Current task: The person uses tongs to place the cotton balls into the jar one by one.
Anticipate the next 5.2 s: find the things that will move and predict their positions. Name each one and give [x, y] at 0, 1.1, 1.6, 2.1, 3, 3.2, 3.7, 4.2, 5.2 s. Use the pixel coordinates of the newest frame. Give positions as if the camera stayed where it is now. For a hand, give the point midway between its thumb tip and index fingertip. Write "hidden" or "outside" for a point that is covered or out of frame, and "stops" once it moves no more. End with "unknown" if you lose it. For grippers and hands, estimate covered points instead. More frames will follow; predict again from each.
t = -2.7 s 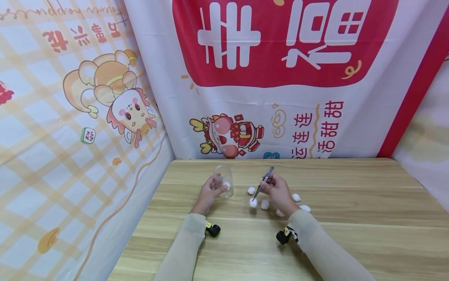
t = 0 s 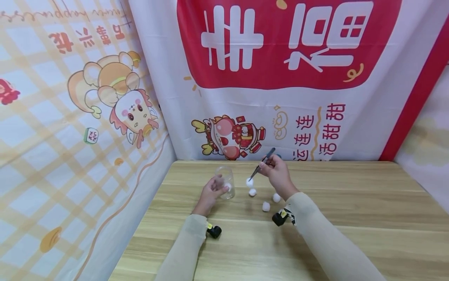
metal tweezers: [262, 163] [256, 156] [253, 155] [248, 154] [242, 153] stops
white cotton ball: [250, 182] [243, 173] [240, 173] [236, 171] [229, 169] [228, 170] [227, 170] [227, 172] [230, 193]
right hand: [258, 161] [251, 154] [248, 153] [245, 151] [238, 149] [236, 150] [235, 151] [235, 153] [239, 152]

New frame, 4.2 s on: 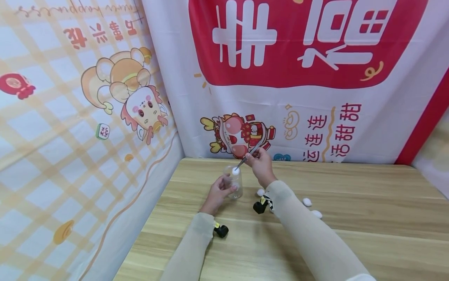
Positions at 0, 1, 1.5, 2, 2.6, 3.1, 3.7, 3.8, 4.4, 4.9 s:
metal tweezers: [249, 154] [251, 155] [254, 155] [258, 157] [265, 159] [267, 163] [269, 168] [270, 168] [272, 172] [273, 176]
white cotton ball: [236, 171] [238, 193] stops
right hand: [245, 152] [249, 151] [251, 151] [257, 152] [262, 156] [264, 158] [267, 163] [267, 164] [270, 168] [270, 171]

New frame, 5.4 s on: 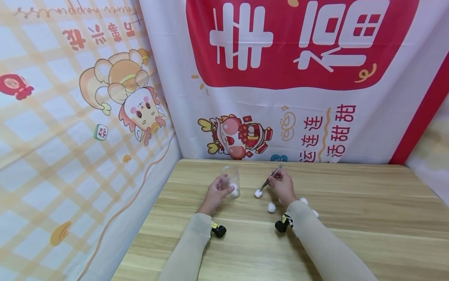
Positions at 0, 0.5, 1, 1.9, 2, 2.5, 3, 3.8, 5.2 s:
metal tweezers: [270, 179] [269, 180] [270, 179] [271, 177] [271, 177] [271, 175] [272, 173] [271, 166] [264, 155]
white cotton ball: [258, 194] [258, 194] [260, 194] [260, 191] [260, 191] [260, 189] [260, 187] [259, 179] [253, 168]
right hand: [267, 175] [265, 176] [267, 176] [267, 173] [268, 173] [269, 171] [269, 169] [268, 161] [261, 150]

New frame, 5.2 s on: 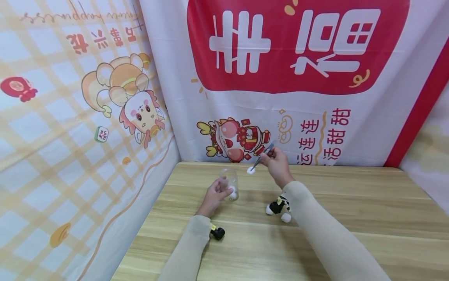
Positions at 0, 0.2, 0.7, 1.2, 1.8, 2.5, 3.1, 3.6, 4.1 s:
metal tweezers: [262, 157] [262, 156] [257, 153] [254, 153] [250, 153] [246, 155] [243, 158] [244, 158] [246, 158]
white cotton ball: [251, 170] [250, 169] [246, 167] [243, 166] [239, 167] [233, 170] stops
right hand: [259, 153] [258, 151] [255, 149] [251, 148] [247, 149] [241, 152] stops

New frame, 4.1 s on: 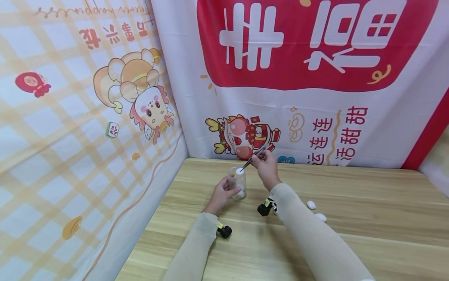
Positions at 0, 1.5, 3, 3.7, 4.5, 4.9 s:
metal tweezers: [255, 157] [263, 159] [290, 168] [298, 174] [300, 186] [295, 190]
white cotton ball: [240, 171] [241, 188] hidden hidden hidden hidden
right hand: [251, 153] [262, 153] [286, 164] [296, 169] [296, 181] [292, 186]

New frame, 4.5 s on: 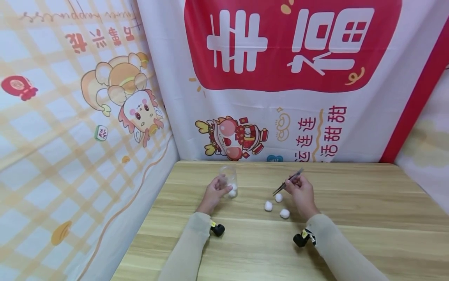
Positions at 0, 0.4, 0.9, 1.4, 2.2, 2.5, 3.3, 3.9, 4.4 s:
metal tweezers: [288, 182] [283, 186] [281, 189] [280, 191] [282, 186] [280, 188] [275, 191] [279, 185] [280, 180]
white cotton ball: [268, 206] [268, 206] [268, 206] [268, 206] [268, 206] [268, 206] [269, 206] [270, 201] [269, 197]
right hand: [284, 178] [280, 183] [277, 185] [277, 186] [279, 182] [277, 183] [270, 187] [274, 181] [275, 176]

